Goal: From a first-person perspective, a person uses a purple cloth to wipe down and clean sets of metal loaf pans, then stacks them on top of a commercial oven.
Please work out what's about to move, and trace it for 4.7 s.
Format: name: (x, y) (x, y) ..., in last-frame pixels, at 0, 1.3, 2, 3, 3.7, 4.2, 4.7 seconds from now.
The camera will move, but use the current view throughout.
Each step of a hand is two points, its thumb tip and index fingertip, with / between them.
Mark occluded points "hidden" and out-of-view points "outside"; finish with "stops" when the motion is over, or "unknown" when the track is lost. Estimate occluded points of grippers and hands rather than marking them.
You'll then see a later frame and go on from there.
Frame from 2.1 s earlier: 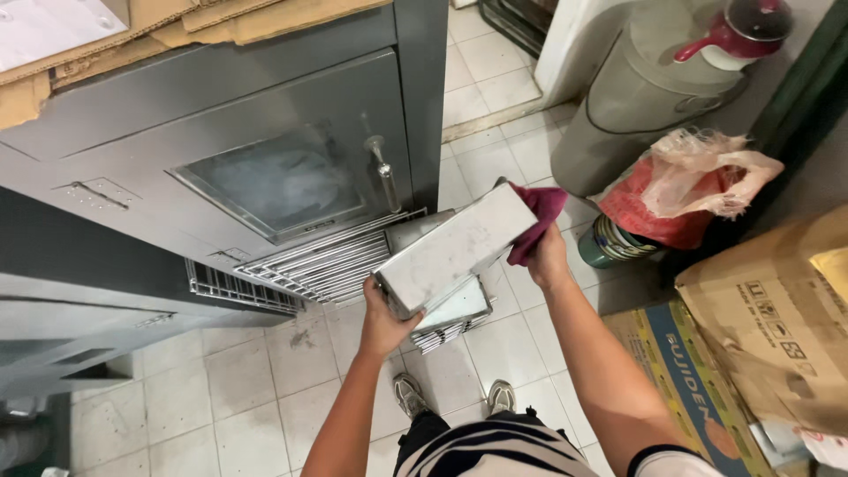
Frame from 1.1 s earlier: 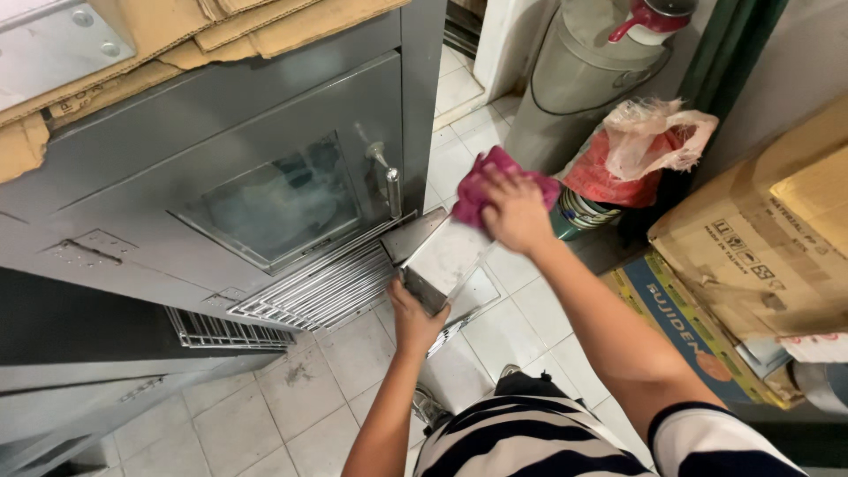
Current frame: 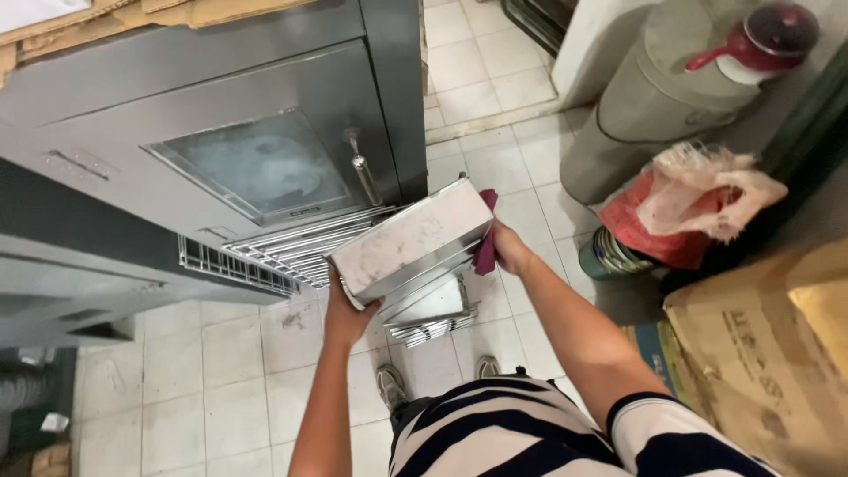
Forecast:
purple cloth: (486, 238) (440, 229) (502, 203) (458, 228) (463, 210) (460, 239) (462, 240)
set of joined metal loaf pans: (413, 249) (404, 236) (397, 236) (404, 233) (407, 223) (409, 228) (408, 230)
left hand: (388, 310)/(333, 268) (402, 217)/(385, 196) (396, 221)/(375, 200) (399, 223)/(382, 195) (402, 220)/(383, 192) (401, 220)/(382, 192) (408, 225)/(386, 195)
right hand: (486, 211)/(472, 219) (420, 278)/(419, 263) (521, 195)/(514, 194) (429, 227)/(454, 226) (428, 225)/(465, 214) (438, 232)/(456, 240) (431, 252)/(453, 242)

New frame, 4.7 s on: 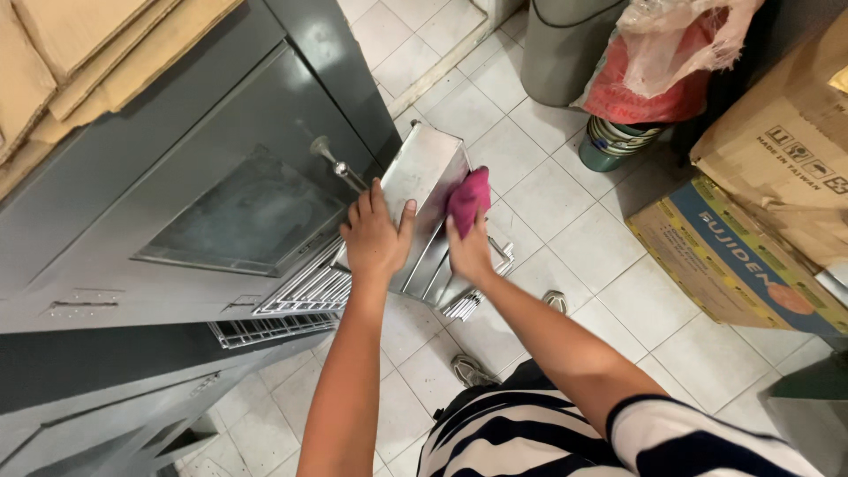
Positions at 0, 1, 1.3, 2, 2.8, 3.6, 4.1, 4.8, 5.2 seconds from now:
purple cloth: (469, 199) (447, 274) (485, 179) (524, 235) (518, 243) (548, 232) (540, 236) (483, 242) (438, 183)
set of joined metal loaf pans: (416, 215) (425, 210) (425, 213) (441, 236) (436, 238) (444, 270) (443, 233) (425, 230) (417, 224)
left hand: (414, 210)/(377, 191) (426, 219)/(378, 191) (428, 245)/(383, 196) (429, 278)/(428, 208) (450, 267)/(425, 203) (426, 310)/(442, 248) (411, 238)/(448, 219) (460, 239)/(409, 211) (458, 243)/(405, 209)
right hand: (446, 224)/(461, 205) (434, 257)/(444, 262) (495, 167)/(482, 172) (514, 227)/(508, 241) (508, 242)/(507, 256) (544, 216)/(541, 230) (537, 220)/(530, 237) (485, 250)/(478, 274) (431, 181)/(411, 198)

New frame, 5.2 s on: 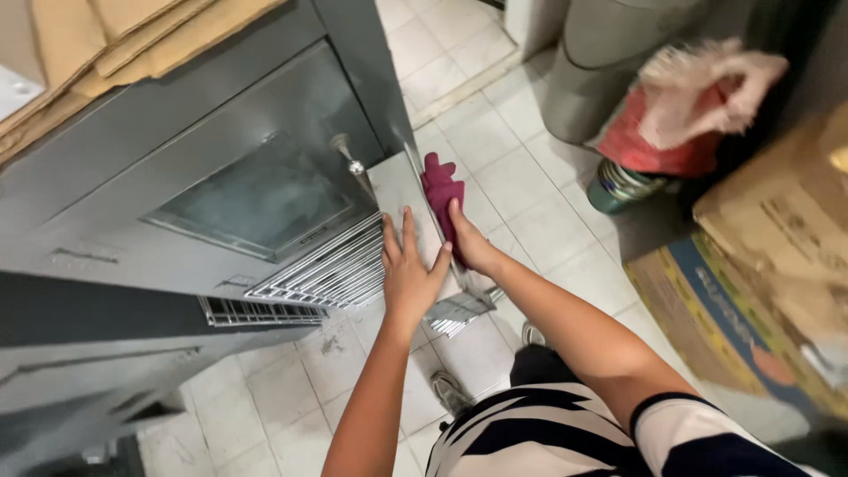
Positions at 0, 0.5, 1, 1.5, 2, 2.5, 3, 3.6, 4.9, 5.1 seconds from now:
purple cloth: (443, 196) (440, 208) (420, 194) (446, 255) (444, 240) (424, 190) (442, 214) (456, 235) (418, 187) (406, 161)
set of joined metal loaf pans: (416, 232) (428, 223) (431, 223) (425, 226) (424, 226) (424, 232) stops
left hand: (452, 257)/(407, 216) (451, 254)/(401, 216) (443, 259)/(406, 221) (426, 252)/(393, 221) (445, 275)/(395, 219) (449, 272)/(397, 221) (450, 273)/(401, 221) (449, 273)/(402, 219) (454, 271)/(403, 220) (456, 268)/(403, 218)
right hand: (435, 194)/(414, 206) (448, 227)/(439, 213) (430, 202)/(429, 174) (452, 284)/(443, 248) (446, 260)/(432, 233) (432, 201)/(430, 193) (450, 209)/(446, 202) (453, 231)/(457, 229) (419, 216)/(419, 190) (403, 171)/(410, 163)

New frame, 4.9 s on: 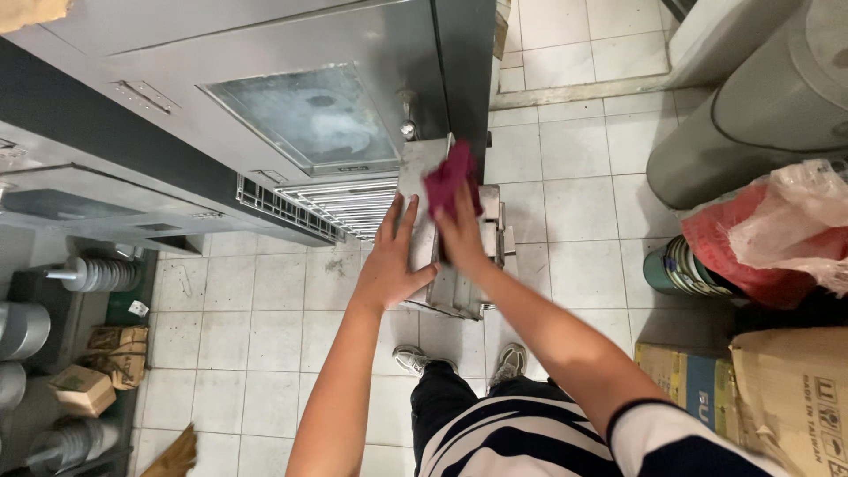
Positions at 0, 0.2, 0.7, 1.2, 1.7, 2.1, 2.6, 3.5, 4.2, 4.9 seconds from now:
purple cloth: (452, 179) (456, 147) (451, 223) (483, 261) (452, 217) (472, 254) (434, 172) (464, 208) (452, 182) (450, 185)
right hand: (436, 209)/(454, 181) (445, 156)/(463, 149) (433, 228)/(447, 223) (474, 260)/(481, 259) (440, 248)/(448, 220) (459, 248)/(473, 249) (435, 211)/(430, 182) (467, 207)/(476, 209) (447, 197)/(460, 194) (444, 204)/(460, 187)

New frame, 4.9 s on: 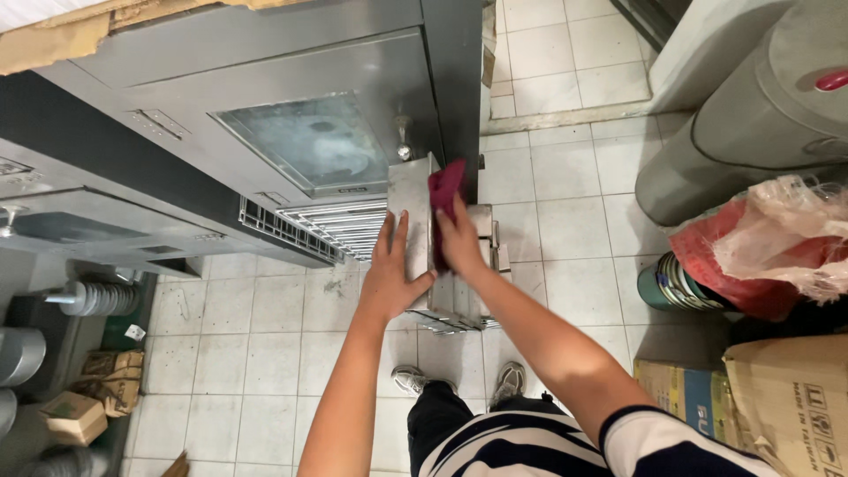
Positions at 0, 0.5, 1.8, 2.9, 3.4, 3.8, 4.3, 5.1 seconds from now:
purple cloth: (445, 199) (469, 259) (452, 202) (480, 289) (520, 255) (542, 233) (573, 187) (457, 218)
set of joined metal loaf pans: (424, 242) (423, 243) (418, 242) (429, 250) (445, 275) (465, 262) stops
left hand: (436, 281)/(407, 219) (417, 283)/(393, 222) (417, 288)/(393, 225) (431, 262)/(373, 209) (411, 343)/(351, 263) (423, 337)/(380, 290) stops
right hand: (440, 217)/(455, 201) (460, 241)/(473, 250) (454, 198)/(463, 200) (476, 278)/(481, 280) (533, 229)/(516, 227) (564, 214)/(549, 208) (576, 205)/(575, 196) (440, 263)/(436, 258)

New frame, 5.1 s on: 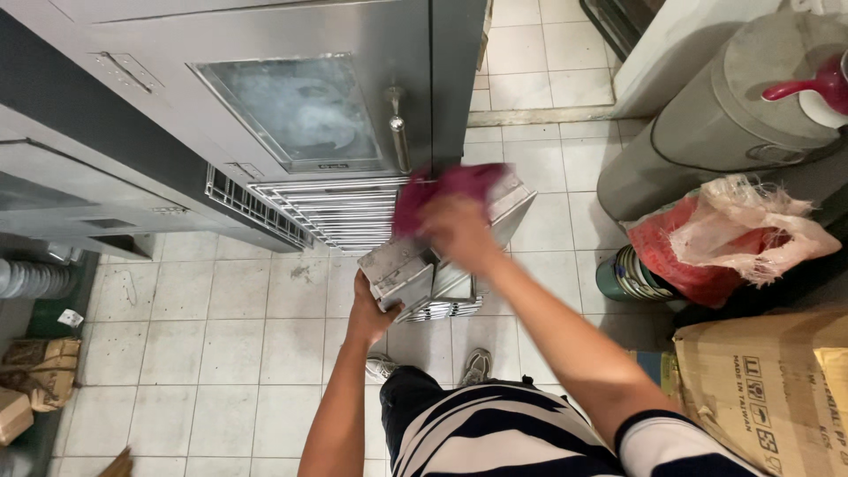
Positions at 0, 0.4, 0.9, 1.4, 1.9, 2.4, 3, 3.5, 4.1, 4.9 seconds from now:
purple cloth: (448, 193) (415, 229) (480, 181) (423, 222) (482, 180) (405, 238) (532, 190) (532, 234) (534, 251) (521, 207)
set of joined metal loaf pans: (445, 242) (451, 247) (446, 253) (451, 243) (440, 249) (450, 248) (455, 246) (466, 237) (455, 245) (445, 247)
left hand: (407, 312)/(364, 272) (410, 314)/(371, 276) (406, 312)/(367, 274) (406, 314)/(367, 275) (406, 314)/(364, 276) (404, 317)/(363, 279) (406, 312)/(364, 270) (455, 277)/(427, 226) (479, 266)/(448, 216) (480, 261)/(445, 213)
right hand: (429, 238)/(425, 234) (413, 257)/(405, 247) (464, 210)/(461, 203) (427, 255)/(421, 247) (475, 212)/(470, 204) (412, 257)/(407, 249) (539, 183)/(534, 176) (536, 214)/(528, 212) (539, 231)/(529, 227) (511, 234)/(511, 224)

